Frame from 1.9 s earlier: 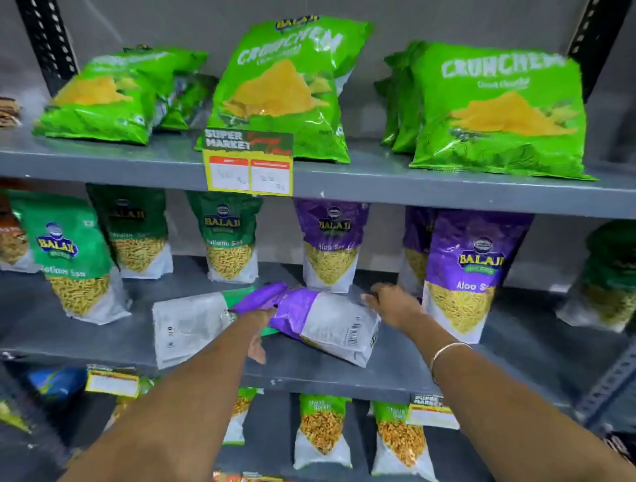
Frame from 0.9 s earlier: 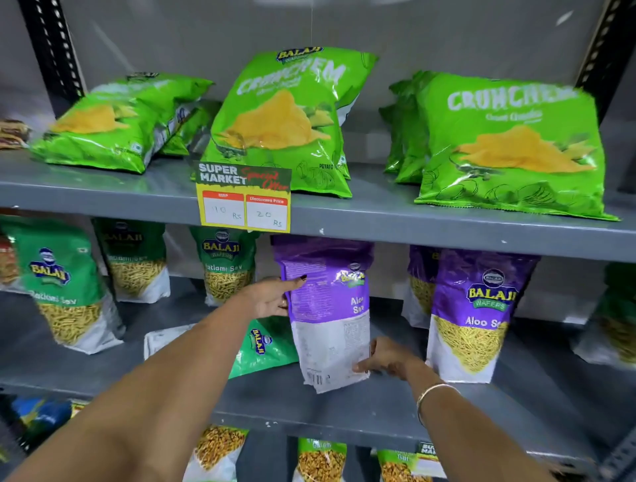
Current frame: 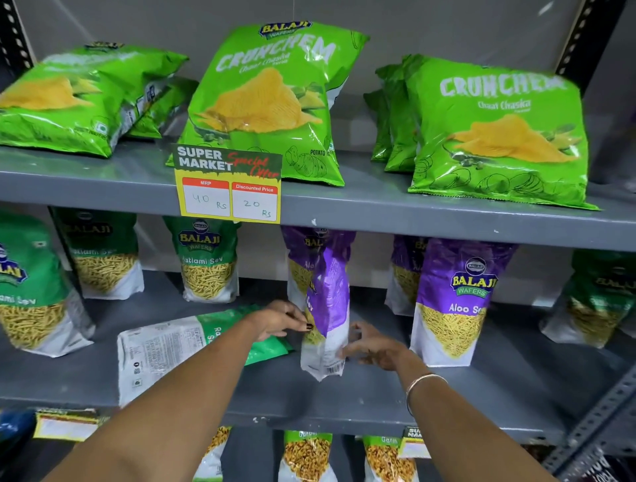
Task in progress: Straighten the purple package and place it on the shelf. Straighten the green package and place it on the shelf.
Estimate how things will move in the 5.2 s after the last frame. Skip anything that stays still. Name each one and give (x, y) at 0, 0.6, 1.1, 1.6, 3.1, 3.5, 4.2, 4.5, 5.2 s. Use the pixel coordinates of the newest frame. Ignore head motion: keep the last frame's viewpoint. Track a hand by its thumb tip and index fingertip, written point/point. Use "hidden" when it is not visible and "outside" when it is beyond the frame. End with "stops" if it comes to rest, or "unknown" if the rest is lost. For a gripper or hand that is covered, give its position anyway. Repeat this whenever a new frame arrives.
purple Balaji Aloo Sev pouch: (327, 310) (336, 299) (329, 296) stops
green Balaji Ratlami Sev pouch: (189, 348) (189, 348) (189, 348) (161, 354) (144, 284) (151, 289) (183, 289) (190, 286) (196, 280)
left hand: (307, 332)/(306, 321) (309, 326)/(295, 307) (306, 327)/(284, 308) (167, 321)/(171, 326) (147, 342)/(157, 305) (142, 324)/(152, 320) (163, 313)/(163, 300) (177, 314)/(165, 303) (34, 351)/(19, 364)
right hand: (337, 361)/(337, 337) (349, 344)/(348, 321) (343, 342)/(341, 326) (253, 352)/(256, 373) (176, 336)/(187, 335) (165, 335)/(187, 310) (196, 324)/(224, 300) (195, 323)/(223, 293) (132, 347)/(131, 354)

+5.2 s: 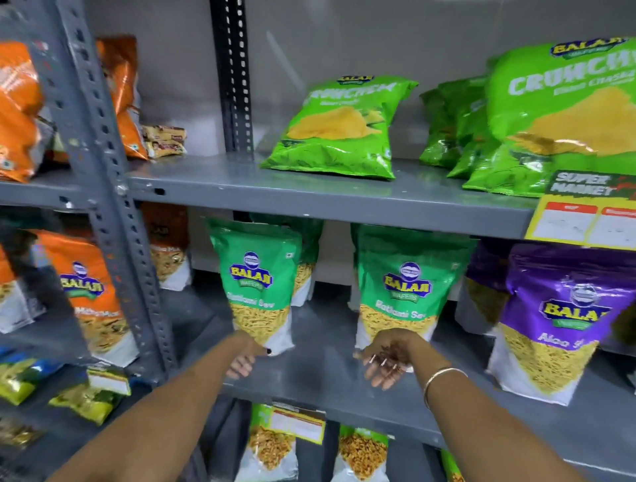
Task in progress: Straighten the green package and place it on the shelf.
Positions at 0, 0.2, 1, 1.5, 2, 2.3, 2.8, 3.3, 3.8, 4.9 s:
green Balaji Ratlami Sev pouch: (405, 296) (405, 296) (405, 296) (405, 296) (405, 296) (405, 296) (402, 298) (401, 306) (405, 328) (398, 336)
green Balaji Ratlami Sev pouch: (256, 286) (256, 286) (242, 310) (244, 309) (252, 308) (241, 311) stops
left hand: (268, 350)/(256, 360) (238, 335)/(222, 310) (227, 363)/(226, 344) (227, 363)/(224, 341) (231, 361)/(235, 338) (220, 384)/(200, 392) (370, 347)/(344, 317) (373, 363)/(362, 347) (381, 387)/(363, 373) (368, 421)/(353, 417)
right hand: (353, 356)/(358, 363) (281, 336)/(304, 326) (249, 356)/(273, 334) (247, 356)/(267, 338) (251, 354)/(273, 336) (293, 359)/(329, 346) (410, 357)/(443, 335) (404, 368)/(410, 339) (408, 398)/(420, 367) (436, 401)/(465, 376)

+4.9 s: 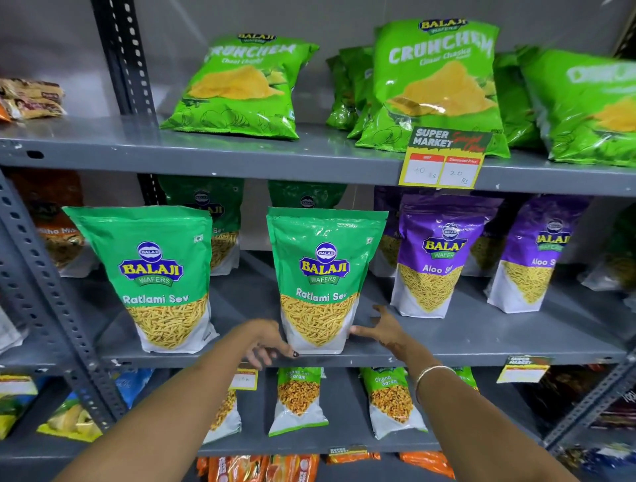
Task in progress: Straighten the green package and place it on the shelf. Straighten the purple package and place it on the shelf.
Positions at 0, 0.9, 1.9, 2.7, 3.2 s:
purple Balaji Aloo Sev pouch: (437, 256) (436, 259) (458, 284) (449, 282) (449, 282)
left hand: (294, 357)/(281, 357) (430, 306)/(404, 296) (445, 333)/(410, 313) (531, 309)/(503, 298) (527, 304)/(518, 293)
right hand: (349, 331)/(372, 309) (441, 309)/(439, 294) (468, 337)/(461, 317) (536, 306)/(552, 301) (544, 307)/(552, 294)

